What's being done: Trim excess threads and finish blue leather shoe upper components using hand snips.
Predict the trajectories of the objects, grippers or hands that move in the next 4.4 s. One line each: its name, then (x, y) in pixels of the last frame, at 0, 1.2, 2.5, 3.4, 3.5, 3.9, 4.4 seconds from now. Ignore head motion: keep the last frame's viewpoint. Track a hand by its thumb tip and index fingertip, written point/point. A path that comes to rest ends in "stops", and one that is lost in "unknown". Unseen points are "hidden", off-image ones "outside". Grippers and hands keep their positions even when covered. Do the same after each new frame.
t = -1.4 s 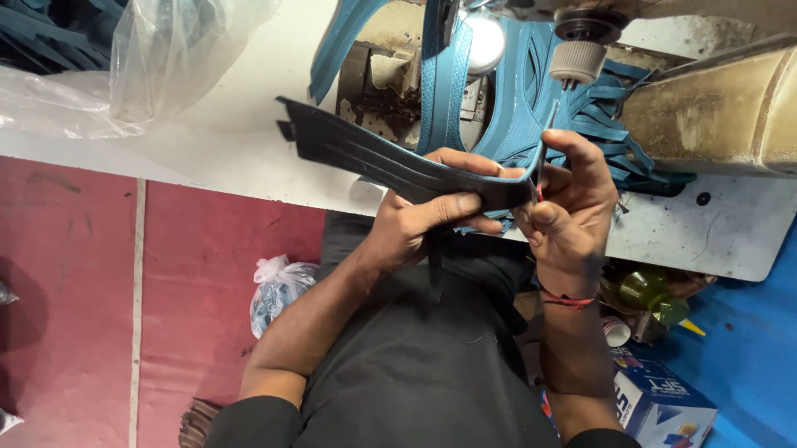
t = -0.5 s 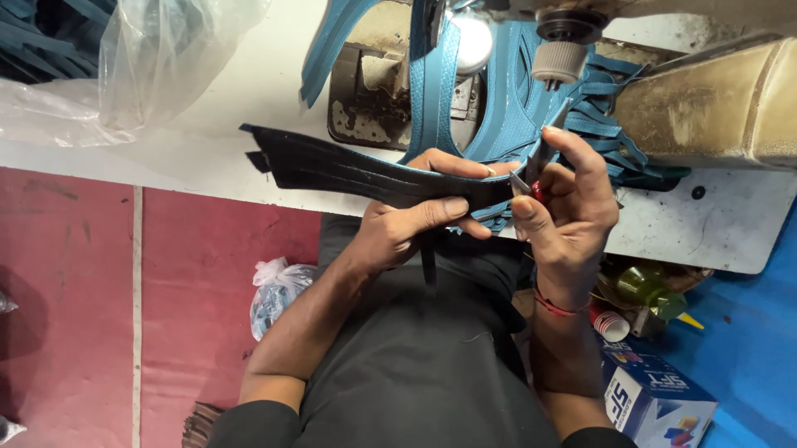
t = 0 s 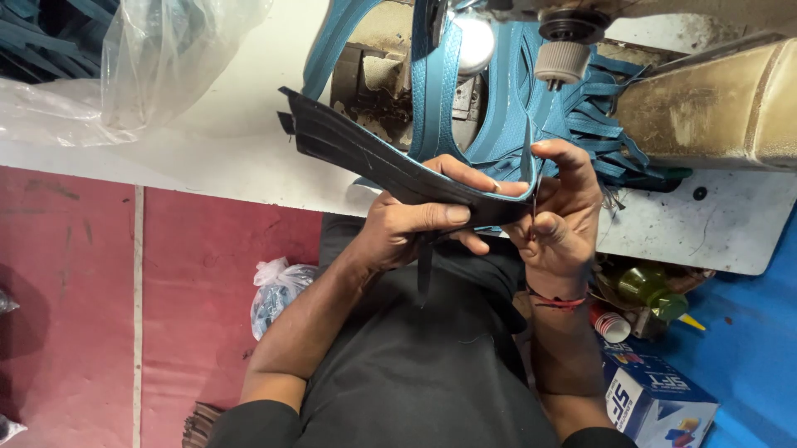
blue leather shoe upper with black lining: (426, 193) (421, 179) (410, 188) (361, 176) (344, 182) (328, 194) (344, 207)
red-handled thread snips: (536, 209) (543, 197) (599, 177) (532, 178) (516, 188) (525, 187) (498, 194)
left hand: (461, 208)/(483, 183) (454, 186)/(470, 155) (414, 186)/(451, 147) (452, 207)/(460, 139) (459, 196)/(458, 145) (453, 169)/(448, 142) (464, 182)/(463, 146)
right hand: (545, 218)/(542, 147) (513, 193)/(572, 146) (558, 167)/(557, 186) (497, 160)/(492, 169) (480, 175)/(481, 189) (500, 187)/(516, 160) (475, 192)/(505, 155)

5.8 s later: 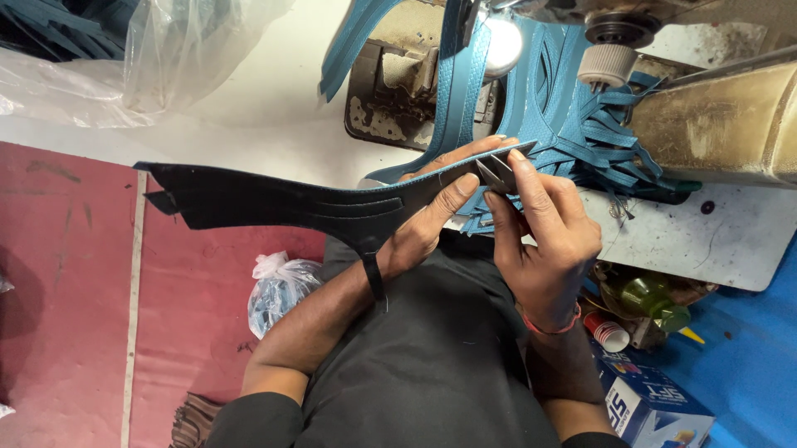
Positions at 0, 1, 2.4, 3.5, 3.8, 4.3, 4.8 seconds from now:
blue leather shoe upper with black lining: (367, 214) (359, 202) (364, 201) (350, 201) (347, 204) (345, 206) (343, 209)
red-handled thread snips: (506, 187) (509, 209) (526, 223) (545, 185) (539, 181) (535, 180) (530, 177)
left hand: (471, 178)/(496, 137) (471, 182)/(509, 155) (470, 175)/(510, 157) (459, 168)/(481, 131) (451, 169)/(470, 133) (448, 170)/(466, 135) (446, 172)/(466, 147)
right hand: (492, 192)/(517, 153) (514, 202)/(535, 161) (553, 199)/(541, 156) (518, 177)/(547, 145) (513, 174)/(544, 138) (512, 173)/(539, 137) (512, 174)/(531, 137)

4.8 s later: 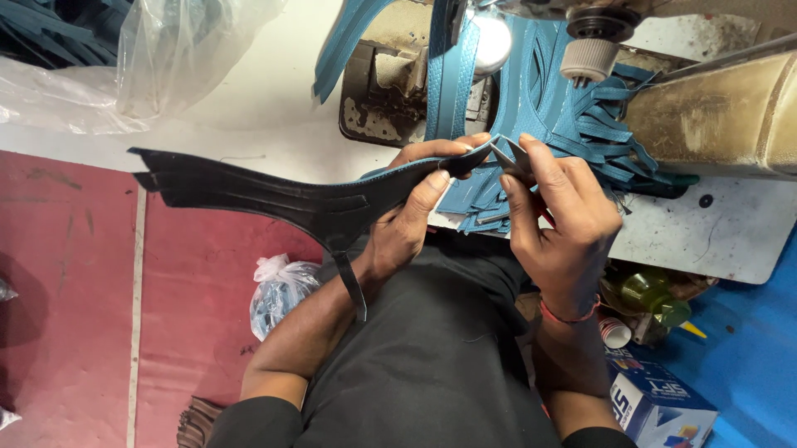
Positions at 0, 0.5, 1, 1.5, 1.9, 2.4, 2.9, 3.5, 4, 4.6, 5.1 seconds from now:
blue leather shoe upper with black lining: (339, 212) (338, 210) (340, 209) (342, 207) (347, 220) (413, 276) (414, 278) (421, 267) (349, 188) (454, 197) (500, 167)
red-handled thread snips: (526, 175) (510, 168) (510, 166) (509, 164) (562, 206) (522, 215) (500, 222) (493, 260) (558, 194) (666, 168) (705, 132)
left hand: (441, 173)/(461, 147) (441, 174)/(463, 153) (446, 177)/(470, 155) (447, 176)/(471, 155) (456, 173)/(468, 145) (452, 181)/(473, 146) (473, 220)/(483, 154) (458, 182)/(491, 145) (462, 161)/(471, 131) (419, 254)/(420, 116) (426, 164)/(446, 132)
right hand: (508, 173)/(525, 135) (508, 171)/(522, 142) (511, 169)/(525, 144) (510, 169)/(522, 145) (510, 187)/(552, 150) (477, 187)/(485, 180) (487, 211)/(476, 197) (488, 204)/(481, 206) (527, 163)/(534, 140) (611, 124)/(619, 112) (654, 98)/(674, 83)

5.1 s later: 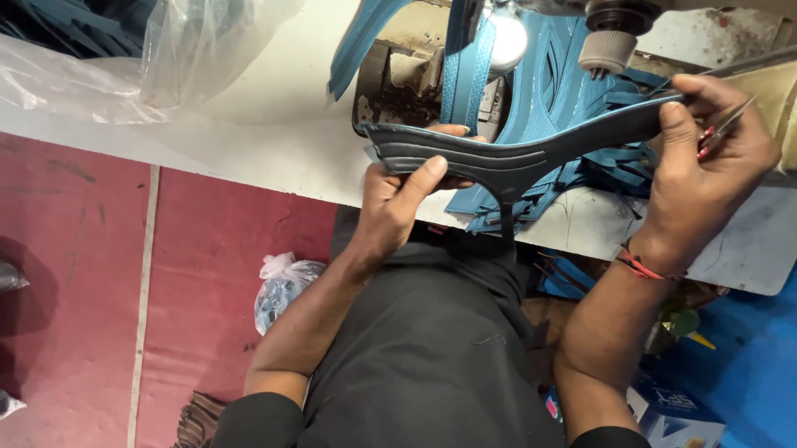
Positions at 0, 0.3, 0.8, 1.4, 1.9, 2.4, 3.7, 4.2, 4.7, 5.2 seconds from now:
blue leather shoe upper with black lining: (511, 165) (518, 145) (539, 138) (550, 135) (557, 142) (545, 126) (573, 154) (525, 115) stops
red-handled thread snips: (715, 134) (662, 208) (541, 217) (546, 205) (547, 211) (546, 237) (641, 186) (532, 170) (511, 206) (507, 196)
blue leather shoe upper: (463, 100) (463, 100) (463, 100) (463, 100) (463, 100) (463, 100) (463, 100) (458, 121) (453, 145) (453, 138)
left hand: (439, 160)/(458, 130) (472, 166)/(489, 129) (475, 193)/(494, 134) (494, 193)/(508, 143) (486, 188)/(510, 146) (480, 175)/(494, 114) (487, 227)/(512, 201) (461, 96)/(430, 35) (464, 97)/(449, 33) (461, 84)/(446, 25)
right hand: (665, 100)/(684, 86) (635, 145)/(650, 129) (510, 177)/(520, 171) (503, 190)/(503, 180) (520, 198)/(509, 187) (511, 234)/(495, 230) (602, 161)/(608, 152) (498, 138)/(511, 106) (470, 189)/(481, 147) (470, 175)/(480, 131)

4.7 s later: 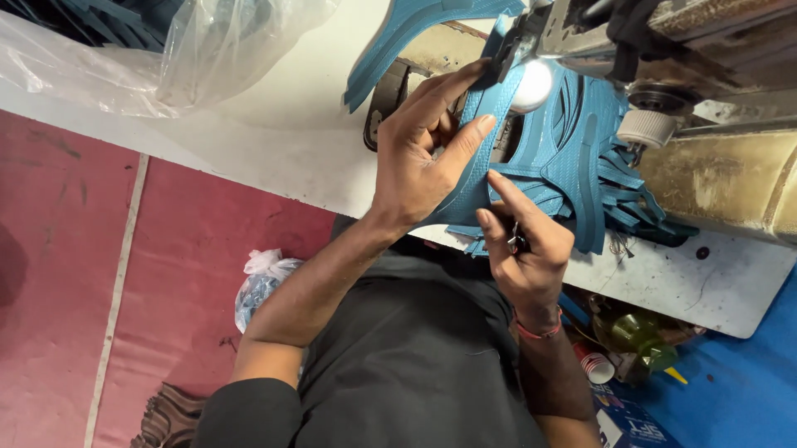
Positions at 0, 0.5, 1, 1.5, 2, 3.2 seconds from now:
red-handled thread snips: (518, 236) (515, 227) (520, 197) (538, 168) (565, 131) (539, 221)
blue leather shoe upper: (471, 172) (472, 165) (473, 145) (480, 116) (497, 94) (489, 71)
left hand: (487, 127)/(483, 66) (486, 114)/(481, 58) (467, 114)/(472, 54) (452, 124)/(456, 75) (456, 115)/(462, 63) (477, 99)/(478, 56)
right hand: (480, 214)/(497, 176) (481, 201)/(497, 161) (485, 168)/(506, 127) (499, 139)/(519, 98) (520, 102)/(536, 72) (520, 224)/(530, 187)

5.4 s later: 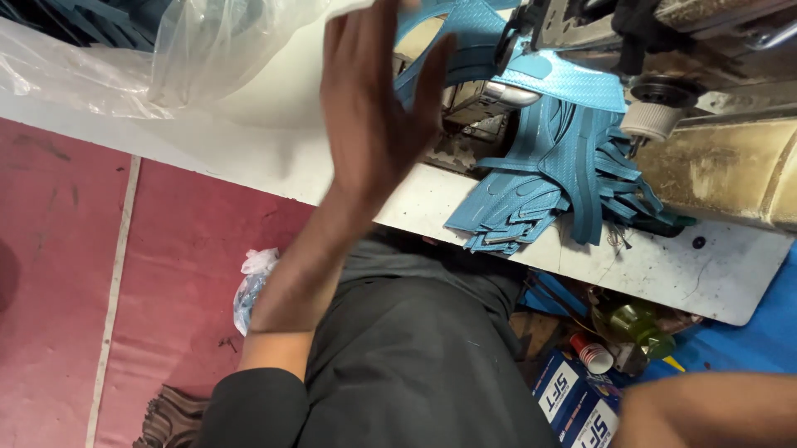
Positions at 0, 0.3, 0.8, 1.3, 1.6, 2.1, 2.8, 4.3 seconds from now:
blue leather shoe upper with black lining: (567, 159) (567, 159) (567, 159) (567, 159) (567, 159) (567, 159) (567, 159) (589, 177)
red-handled thread snips: hidden (615, 227) (523, 233) (518, 253) (492, 239) (480, 202) (520, 151) (611, 210)
blue leather shoe upper: (479, 31) (454, 78) (464, 85) (467, 59) (477, 34) (488, 28) (487, 52) hidden
left hand: (444, 53)/(424, 5) (473, 119)/(470, 71) (486, 117)/(471, 73) (488, 122)/(476, 75) (485, 108)/(474, 59) (470, 102)/(467, 53) (465, 88)/(469, 41) (524, 214)/(537, 179)

